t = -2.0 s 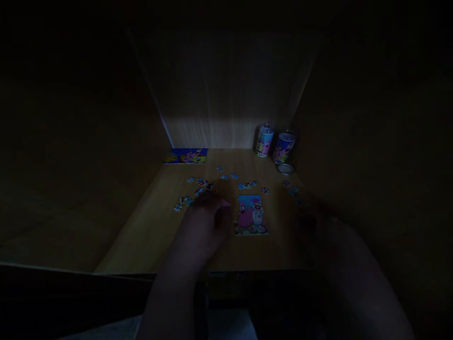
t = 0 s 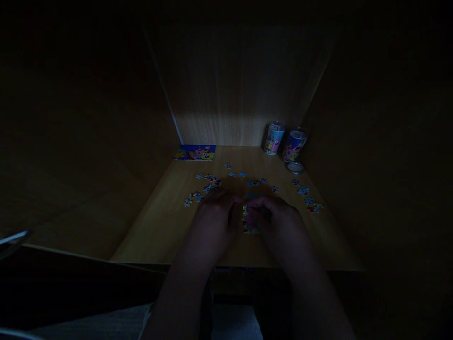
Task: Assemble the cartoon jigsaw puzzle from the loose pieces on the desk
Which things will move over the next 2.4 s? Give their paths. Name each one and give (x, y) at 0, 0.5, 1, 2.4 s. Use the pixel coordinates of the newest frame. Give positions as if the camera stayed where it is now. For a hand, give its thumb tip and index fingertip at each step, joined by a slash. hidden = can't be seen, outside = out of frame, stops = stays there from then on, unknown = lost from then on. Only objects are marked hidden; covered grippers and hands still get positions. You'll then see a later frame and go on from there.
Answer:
left hand: (237, 205)/(245, 208) (236, 212)/(251, 215) (235, 217)/(252, 224) (202, 199)/(209, 186)
right hand: (253, 212)/(247, 211) (269, 211)/(256, 211) (269, 213)/(256, 220) (295, 201)/(288, 198)

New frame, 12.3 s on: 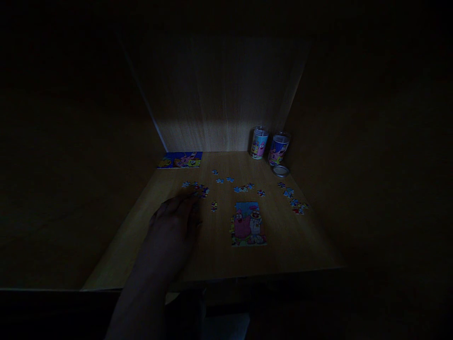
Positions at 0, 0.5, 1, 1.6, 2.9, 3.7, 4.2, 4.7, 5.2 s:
partly assembled cartoon jigsaw puzzle: (248, 224) (248, 224) (248, 224) (248, 224) (248, 224) (251, 226) (250, 232) stops
left hand: (196, 215)/(198, 199) (196, 213)/(198, 199) (197, 213)/(198, 199) (196, 213)/(201, 201) (201, 212)/(208, 207) (244, 241)/(250, 238) (244, 245)/(249, 241) stops

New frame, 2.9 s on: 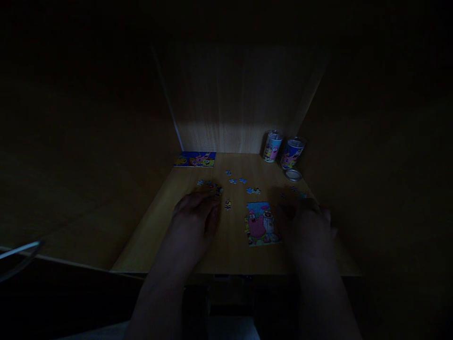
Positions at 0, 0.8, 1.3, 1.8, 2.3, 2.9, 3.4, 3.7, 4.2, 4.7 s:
partly assembled cartoon jigsaw puzzle: (262, 223) (264, 226) (263, 232) (262, 233) (263, 233) (265, 231) (264, 231) (264, 231) (262, 229) (257, 222)
left hand: (217, 209)/(222, 204) (257, 239)/(263, 237) (258, 244)/(263, 240) (257, 244)/(264, 240) (258, 243)/(265, 240) (257, 241)/(260, 239) (181, 200)/(181, 201) (174, 202)/(177, 201) (173, 207)/(176, 203) (173, 211)/(177, 205)
right hand: (280, 207)/(284, 210) (273, 207)/(264, 205) (263, 217)/(253, 217) (263, 221)/(245, 220) (262, 218)/(250, 213) (285, 213)/(273, 211) (287, 213)/(274, 212) (283, 224)/(265, 227) (280, 224)/(261, 225) (273, 219)/(257, 219)

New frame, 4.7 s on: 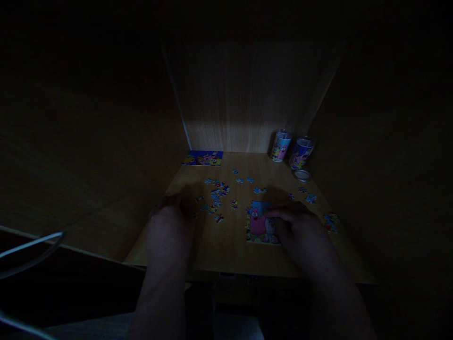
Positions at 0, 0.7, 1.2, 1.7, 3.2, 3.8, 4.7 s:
light blue jigsaw piece: (250, 180) (250, 180) (250, 180) (250, 181) (249, 203) stops
left hand: (181, 208)/(185, 202) (184, 205)/(187, 199) (187, 205)/(188, 202) (191, 204)/(192, 199) (214, 207)/(220, 207) (215, 207)/(221, 209) (205, 205)/(213, 198)
right hand: (280, 219)/(264, 219) (280, 213)/(267, 209) (258, 177)/(258, 176) (252, 181)/(253, 182) (250, 206)/(248, 203) (251, 204)/(248, 202) (249, 176)/(255, 183)

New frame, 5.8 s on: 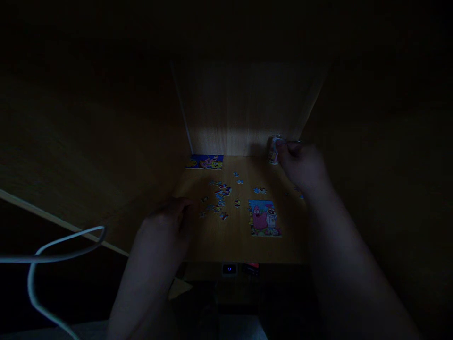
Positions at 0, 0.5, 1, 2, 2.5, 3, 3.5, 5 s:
left hand: (187, 210)/(193, 208) (180, 212)/(187, 208) (217, 209)/(221, 211) (193, 201)/(197, 195) (201, 204)/(208, 203) (196, 208)/(201, 196) (226, 210)/(229, 192) (224, 205)/(215, 189)
right hand: (278, 143)/(281, 163) (316, 204)/(314, 218) (403, 212)/(354, 216) (301, 213)/(299, 210) (286, 215)/(284, 216) (284, 215)/(283, 215) (284, 215)/(283, 216) (297, 219)/(296, 208)

